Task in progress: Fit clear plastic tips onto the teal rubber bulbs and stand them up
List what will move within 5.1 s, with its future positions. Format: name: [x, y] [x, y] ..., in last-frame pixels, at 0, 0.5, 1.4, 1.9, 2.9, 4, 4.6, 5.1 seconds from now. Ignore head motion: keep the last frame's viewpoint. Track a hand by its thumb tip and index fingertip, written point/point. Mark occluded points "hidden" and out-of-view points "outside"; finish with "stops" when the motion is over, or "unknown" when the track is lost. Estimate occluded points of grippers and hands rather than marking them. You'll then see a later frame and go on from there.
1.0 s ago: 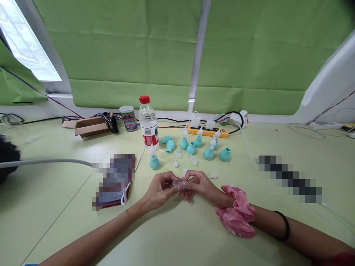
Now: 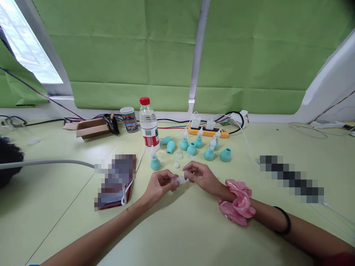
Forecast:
teal rubber bulb: [192, 149] [189, 149] [184, 189] [193, 182] [194, 183] [194, 188] [192, 183] [192, 180]
clear plastic connector tube: [180, 180] [174, 176] [176, 181] [170, 180] [181, 180] [182, 190] [181, 171] [180, 170]
left hand: [182, 183]/[179, 181] [178, 178]/[176, 171] [180, 184]/[183, 179] [173, 181]/[181, 174] [182, 184]/[186, 178] [181, 193]/[187, 185] [183, 184]/[184, 179] [181, 184]/[181, 186]
right hand: [185, 173]/[185, 172] [188, 151]/[186, 141] [182, 195]/[180, 181] [188, 183]/[186, 178] [191, 182]/[188, 179] [193, 203]/[193, 195] [186, 191]/[187, 184] [185, 190]/[187, 182]

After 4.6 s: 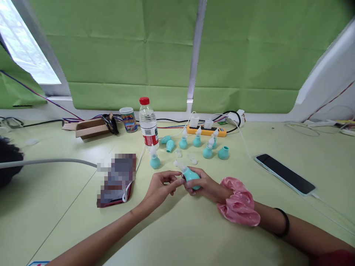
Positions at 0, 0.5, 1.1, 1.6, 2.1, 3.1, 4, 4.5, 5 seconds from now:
teal rubber bulb: [192, 178] [192, 176] [190, 180] [194, 173] [180, 180] [169, 181] [170, 184] stops
clear plastic connector tube: [181, 168] [180, 167] [179, 169] [186, 163] [172, 170] [179, 175] [179, 177] stops
left hand: [183, 180]/[184, 175] [181, 179]/[181, 182] [179, 181]/[181, 187] [173, 178]/[177, 163] [176, 172]/[178, 171] [181, 178]/[180, 175] [180, 182]/[181, 178] [180, 184]/[180, 174] [181, 183]/[181, 174]
right hand: [186, 187]/[186, 179] [185, 185]/[187, 178] [182, 188]/[185, 178] [185, 178]/[190, 174] [181, 188]/[182, 171] [190, 171]/[186, 166] [188, 171]/[188, 173] stops

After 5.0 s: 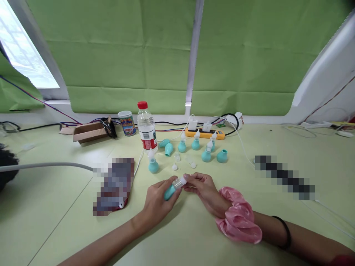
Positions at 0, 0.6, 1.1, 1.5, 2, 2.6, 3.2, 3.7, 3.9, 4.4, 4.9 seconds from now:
teal rubber bulb: [169, 192] [178, 179] [195, 153] stops
clear plastic connector tube: [177, 185] [185, 169] [196, 145] stops
translucent white nozzle tip: [183, 180] [188, 162] [197, 139] stops
clear plastic connector tube: [191, 163] [191, 163] [191, 163] [191, 163] [191, 165] [191, 167] [183, 180] [185, 184] [183, 183] stops
translucent white nozzle tip: [175, 167] [175, 167] hidden hidden hidden [180, 174] stops
left hand: [179, 189]/[179, 179] [177, 183]/[179, 170] [179, 182]/[182, 169] [177, 176]/[180, 168] [180, 176]/[183, 179] [179, 182]/[183, 182] [179, 181]/[179, 180] [180, 182]/[180, 180] [182, 183]/[181, 181] [182, 184]/[182, 183] [182, 184]/[182, 180]
right hand: [185, 175]/[186, 180] [188, 160]/[189, 160] [194, 137]/[194, 137] [192, 152]/[187, 148] [188, 170]/[185, 171] [191, 167]/[188, 167] [186, 185]/[185, 185] [187, 188]/[184, 185] [188, 188]/[186, 189] [184, 185]/[184, 180] [184, 185]/[184, 180]

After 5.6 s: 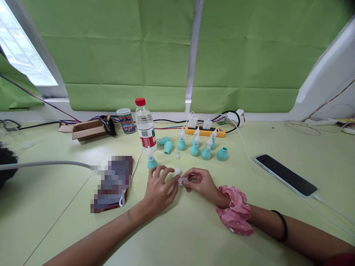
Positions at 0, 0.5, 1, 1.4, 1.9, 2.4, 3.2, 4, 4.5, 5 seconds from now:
clear plastic connector tube: [183, 180] [184, 182] [179, 183] [180, 183] [179, 181] [179, 179] [172, 172] [167, 169] stops
left hand: [175, 182]/[181, 178] [179, 186]/[185, 182] [184, 185]/[186, 186] [184, 185]/[186, 187] [183, 185]/[182, 179] [181, 184]/[181, 176] [175, 175]/[175, 169] [169, 171]/[167, 170] stops
right hand: [181, 185]/[184, 179] [182, 185]/[184, 181] [184, 187]/[184, 185] [183, 188]/[182, 184] [184, 187]/[182, 181] [184, 185]/[181, 177] [183, 186]/[176, 168] [175, 174]/[172, 166] [178, 172]/[178, 168] [165, 149]/[165, 150]

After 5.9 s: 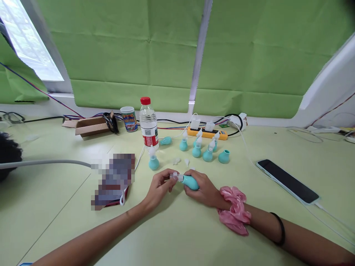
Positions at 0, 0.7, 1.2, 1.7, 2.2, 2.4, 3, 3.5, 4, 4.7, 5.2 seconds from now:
teal rubber bulb: [191, 183] [193, 183] [198, 190] [200, 195] [190, 186] [173, 184] [171, 186] [170, 189] [172, 194] [212, 162] [222, 165]
clear plastic connector tube: [178, 177] [180, 182] [184, 192] [184, 193] [176, 177] [169, 169] [179, 180] [179, 182] [180, 186] [216, 152] [226, 158]
clear plastic connector tube: [177, 161] [177, 161] [177, 161] [177, 161] [177, 161] [177, 161] [177, 161] [177, 161] [177, 161] [179, 167] [180, 170]
translucent white nozzle tip: hidden [191, 169] [191, 169] [191, 169] [191, 170] [191, 170] [192, 165] [186, 177] [184, 182] [217, 146] [230, 151]
left hand: [177, 177]/[179, 177] [184, 184]/[186, 185] [184, 198]/[189, 190] [189, 198]/[189, 191] [180, 176]/[182, 176] [173, 168]/[176, 170] [181, 183]/[182, 180] [181, 186]/[185, 180] [181, 189]/[182, 182] [179, 176]/[182, 162] [181, 176]/[183, 176]
right hand: [186, 186]/[183, 180] [187, 190]/[186, 185] [192, 199]/[189, 196] [195, 196]/[191, 201] [189, 168]/[180, 178] [193, 171]/[186, 164] [192, 168]/[187, 162] [186, 179]/[192, 178] [186, 180]/[188, 183] [217, 148]/[223, 152] [226, 148]/[229, 149]

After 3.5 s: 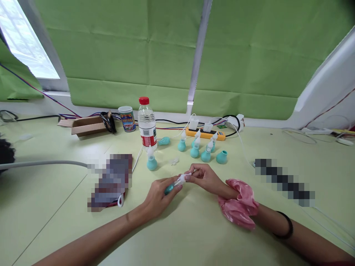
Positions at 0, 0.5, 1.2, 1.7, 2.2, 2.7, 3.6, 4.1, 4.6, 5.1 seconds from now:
teal rubber bulb: [169, 189] [171, 194] [211, 162] [221, 165] stops
clear plastic connector tube: [178, 183] [179, 186] [215, 153] [225, 158] stops
clear plastic connector tube: [175, 161] [175, 161] [177, 167] [178, 170] [180, 175] [182, 176] [178, 178] [179, 179] [180, 176] [180, 179]
translucent white nozzle tip: [185, 177] [183, 182] [217, 147] [229, 151] stops
left hand: [180, 186]/[184, 181] [180, 189]/[181, 183] [178, 176]/[181, 162] [180, 176]/[182, 176] [182, 182]/[185, 183] [179, 177]/[185, 179] [180, 182]/[181, 172] [181, 181]/[181, 172] [179, 179]/[180, 170] [185, 183]/[184, 176]
right hand: [186, 180]/[191, 179] [185, 180]/[188, 183] [216, 148]/[223, 153] [225, 149]/[228, 150] [184, 189]/[178, 180] [186, 181]/[181, 178] [185, 178]/[178, 174] [185, 180]/[179, 175] [182, 183]/[177, 171] [185, 182]/[182, 178]

